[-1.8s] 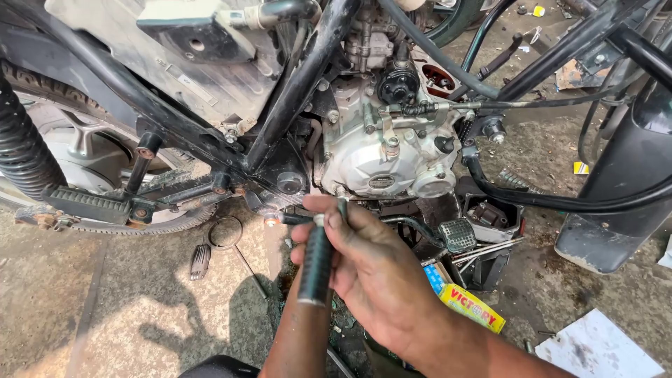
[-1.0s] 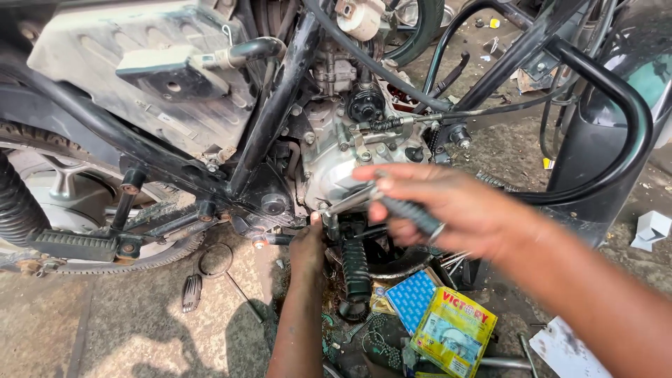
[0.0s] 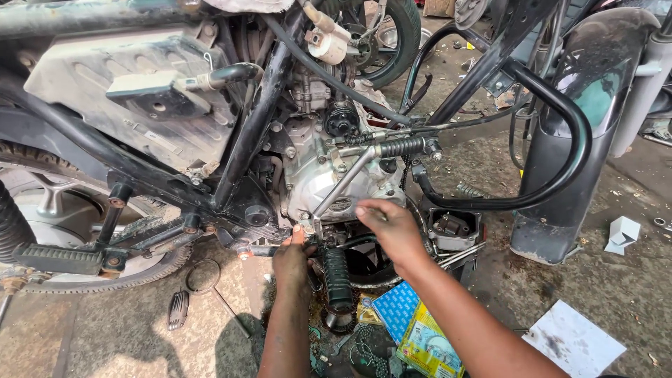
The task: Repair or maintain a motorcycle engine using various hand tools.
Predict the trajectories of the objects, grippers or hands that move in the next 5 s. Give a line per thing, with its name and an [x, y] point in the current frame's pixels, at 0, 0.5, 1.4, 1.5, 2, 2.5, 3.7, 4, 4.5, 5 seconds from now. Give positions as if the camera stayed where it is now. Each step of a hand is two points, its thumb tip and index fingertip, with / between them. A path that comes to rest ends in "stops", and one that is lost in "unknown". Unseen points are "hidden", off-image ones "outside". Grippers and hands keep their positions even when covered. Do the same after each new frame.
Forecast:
kick-start lever with black rubber grip: [360, 165] [361, 164] [334, 151] [334, 149] [333, 154] [317, 155] [316, 161] [317, 155] [334, 154] [323, 178]
left hand: [298, 227]/[304, 233] [297, 223]/[308, 229] [298, 229]/[311, 234] [298, 229]/[310, 233] [295, 222]/[307, 233] [294, 222]/[304, 235] [293, 223]/[304, 235] [291, 223]/[302, 235] [312, 240]/[299, 227] [313, 243]/[301, 230]
right hand: [363, 210]/[362, 208] [308, 215]/[313, 219] [299, 217]/[305, 213] [298, 216]/[307, 214] [313, 234]/[320, 228] [315, 231]/[324, 227] [317, 236]/[326, 233] [314, 237]/[327, 232] [319, 134]/[350, 106] [313, 167]/[349, 133]

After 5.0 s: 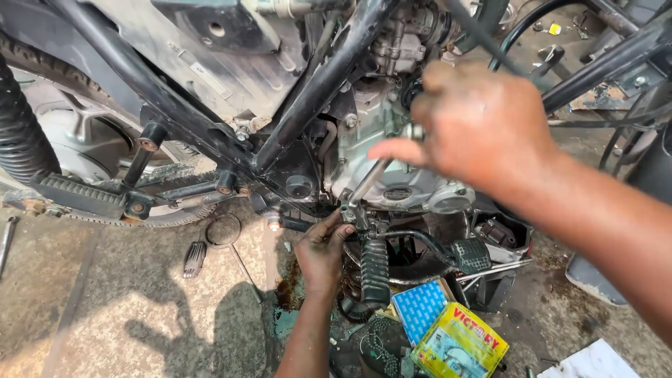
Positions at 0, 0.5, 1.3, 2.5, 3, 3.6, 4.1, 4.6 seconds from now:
kick-start lever with black rubber grip: [386, 160] [388, 143] [451, 178] [414, 319] [427, 327] [421, 319] [484, 335] [479, 260]
left hand: [351, 227]/[340, 210] [349, 229]/[338, 209] [354, 229]/[346, 214] [371, 229]/[380, 228] [378, 242]/[389, 240] [376, 233]/[393, 228] [386, 242]/[397, 236] [362, 220]/[368, 224]
right hand: [390, 146]/[443, 112] [389, 143]/[441, 113] [462, 176]/[495, 146] [432, 366]/[431, 350] [441, 313]/[398, 311] outside [504, 369]/[503, 364] [490, 268]/[500, 269]

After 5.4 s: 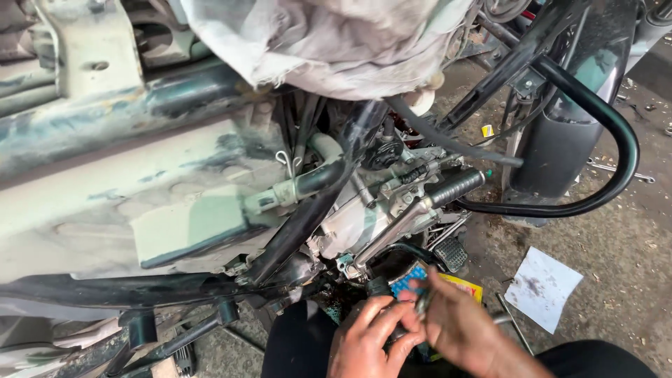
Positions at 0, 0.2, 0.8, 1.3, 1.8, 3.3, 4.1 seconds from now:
kick-start lever with black rubber grip: [411, 215] [411, 215] [390, 215] [381, 216] [378, 226] [374, 217] [364, 212]
small steel clamp bolt: [422, 303] [397, 316] hidden hidden hidden hidden hidden
left hand: [412, 332]/[402, 305] [397, 329]/[395, 305] [334, 265]/[338, 263] [342, 264]/[341, 268] [334, 269]/[340, 266] [354, 273]/[341, 270] [348, 266]/[344, 265]
right hand: [444, 261]/[428, 282] [423, 289]/[391, 298] [415, 272]/[397, 276] [379, 280]/[380, 268] [368, 277]/[372, 263] [368, 273]/[370, 258] [376, 274]/[377, 258]

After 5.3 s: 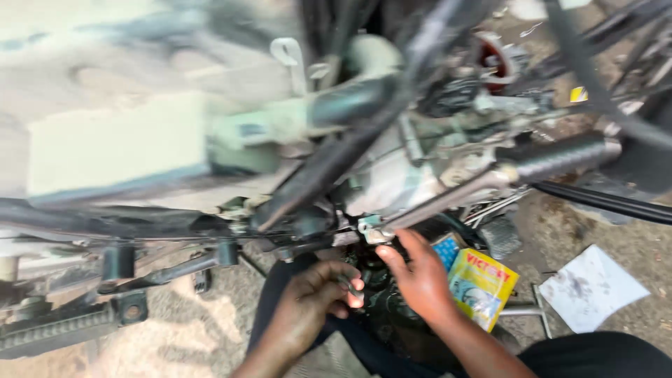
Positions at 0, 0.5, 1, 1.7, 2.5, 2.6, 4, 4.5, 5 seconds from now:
kick-start lever with black rubber grip: [475, 187] [543, 214] [534, 221] [521, 232] [487, 205] [488, 204] hidden [375, 195] [418, 159]
left hand: [348, 286]/[354, 272] [361, 248]/[366, 262] [369, 260]/[376, 246] [373, 246]/[382, 238] [353, 248]/[349, 235] [354, 243]/[347, 231] unknown
right hand: [379, 249]/[388, 230] [396, 262]/[403, 247] [424, 282]/[425, 270] [406, 258]/[403, 246] [377, 255]/[379, 236] [377, 253]/[380, 239] outside unknown

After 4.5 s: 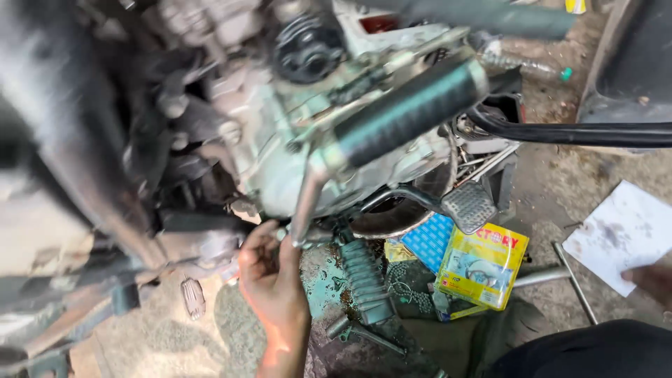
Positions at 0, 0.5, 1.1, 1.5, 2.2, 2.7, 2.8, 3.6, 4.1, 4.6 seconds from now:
kick-start lever with black rubber grip: [312, 187] [317, 138] [332, 142] [310, 115] [277, 128] [283, 117] [292, 115] [281, 130] [283, 108] [281, 165]
left hand: [283, 239]/[273, 222] [260, 245]/[253, 231] [262, 245]/[249, 234] [271, 245]/[258, 229] [259, 251]/[251, 236] [261, 249]/[254, 236] [264, 247]/[255, 239] [260, 239]/[252, 234] [256, 243]/[244, 236] [254, 247]/[243, 238]

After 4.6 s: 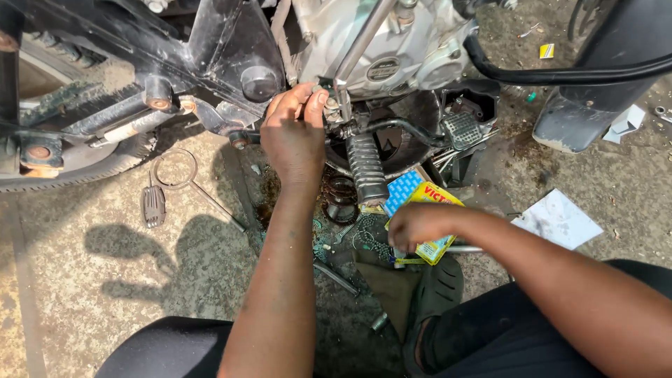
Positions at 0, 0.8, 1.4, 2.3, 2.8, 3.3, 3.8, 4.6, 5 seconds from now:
kick-start lever with black rubber grip: [376, 16] [376, 32] outside outside outside outside outside outside outside
steel open-ended spanner: hidden hidden [378, 248] [373, 112] [341, 137] [311, 159] [341, 161] [451, 210] [455, 217]
left hand: [322, 92]/[310, 86] [326, 99]/[314, 90] [322, 89]/[308, 81] [314, 99]/[313, 82] [312, 90]/[318, 84] [305, 79]/[307, 73] [296, 100]/[295, 85] [322, 99]/[319, 85] [337, 98]/[321, 100]
right hand: [390, 235]/[393, 238] [351, 251]/[343, 245] [403, 268]/[396, 263] [410, 145]/[408, 133] [337, 181]/[338, 171] [319, 144]/[305, 141] [353, 177]/[348, 181] [456, 168]/[447, 176] [455, 190]/[441, 196]

